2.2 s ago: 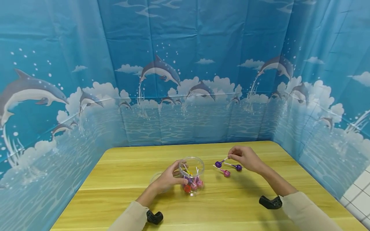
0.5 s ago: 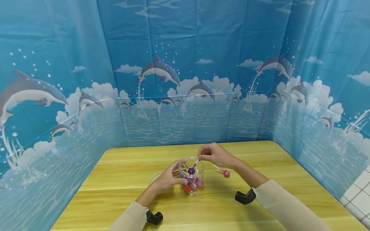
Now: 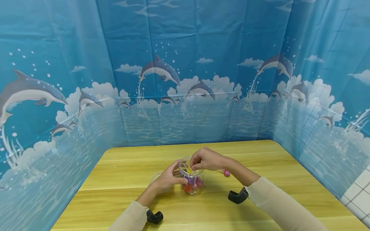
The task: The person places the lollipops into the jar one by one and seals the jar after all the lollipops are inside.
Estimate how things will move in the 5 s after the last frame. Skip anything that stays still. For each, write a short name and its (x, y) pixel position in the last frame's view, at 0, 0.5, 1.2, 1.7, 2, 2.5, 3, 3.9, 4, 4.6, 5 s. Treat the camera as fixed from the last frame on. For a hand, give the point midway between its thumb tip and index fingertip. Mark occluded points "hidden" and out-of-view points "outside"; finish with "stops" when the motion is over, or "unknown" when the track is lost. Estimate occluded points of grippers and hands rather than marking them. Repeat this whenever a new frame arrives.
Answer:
purple lollipop: (238, 167) (238, 167) (238, 167) (238, 167) (238, 167) (238, 167) hidden hidden hidden (235, 162) (228, 158)
right hand: (196, 169) (197, 167) (207, 159) (220, 155) (225, 155) (229, 157) (230, 161) (231, 163) (233, 162) (239, 153) (236, 150)

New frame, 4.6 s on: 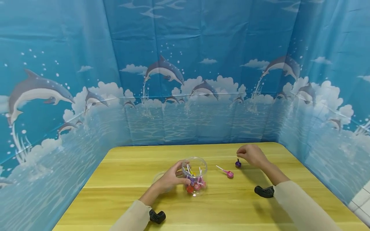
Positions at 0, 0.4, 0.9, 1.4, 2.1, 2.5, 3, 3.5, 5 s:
purple lollipop: (238, 164) (231, 159) (223, 155) (214, 152) (204, 153) (200, 158) (195, 166) (195, 170) hidden
right hand: (242, 155) (240, 151) (234, 148) (228, 146) (219, 146) (214, 150) (207, 156) (202, 159) (216, 155)

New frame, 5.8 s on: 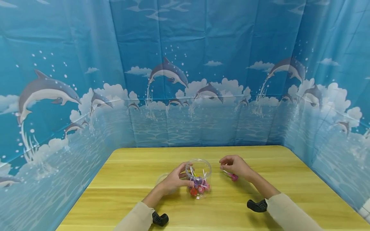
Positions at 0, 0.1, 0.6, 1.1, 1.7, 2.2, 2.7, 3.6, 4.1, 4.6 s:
pink lollipop: (233, 176) (233, 176) (234, 177) (237, 175) (228, 167) (227, 165) (222, 162) (214, 156) (203, 158) (198, 167)
right hand: (226, 164) (226, 165) (227, 169) (233, 166) (236, 161) (235, 157) (232, 154) (225, 148) (214, 150) (205, 159)

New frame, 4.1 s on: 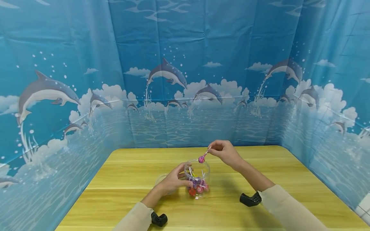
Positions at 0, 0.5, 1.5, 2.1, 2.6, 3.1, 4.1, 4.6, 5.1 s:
pink lollipop: (202, 158) (197, 167) (200, 175) stops
clear plastic jar lid: (163, 182) (163, 182) (163, 182) (163, 182) (163, 182) (163, 182) (166, 184) (168, 178) (173, 170)
left hand: (199, 173) (198, 172) (199, 172) (199, 172) (196, 172) (181, 169) (169, 183) (172, 176) (177, 167)
right hand: (213, 151) (204, 159) (204, 159) (204, 169) (203, 171) (204, 172) (205, 173) (205, 170) (205, 169)

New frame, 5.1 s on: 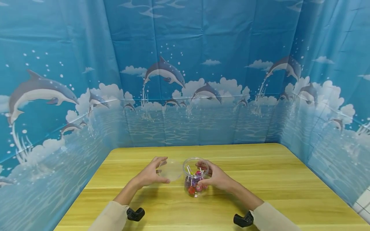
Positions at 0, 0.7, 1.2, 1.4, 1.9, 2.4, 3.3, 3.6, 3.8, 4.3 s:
clear plastic jar lid: (170, 171) (170, 168) (178, 168) (184, 167) (190, 166) (194, 169) (194, 173) stops
left hand: (175, 168) (176, 162) (187, 161) (193, 161) (201, 163) (205, 168) (210, 174) (210, 175) (209, 175) (203, 170)
right hand: (203, 170) (202, 174) (204, 176) (204, 176) (203, 174) (202, 175) (202, 178) stops

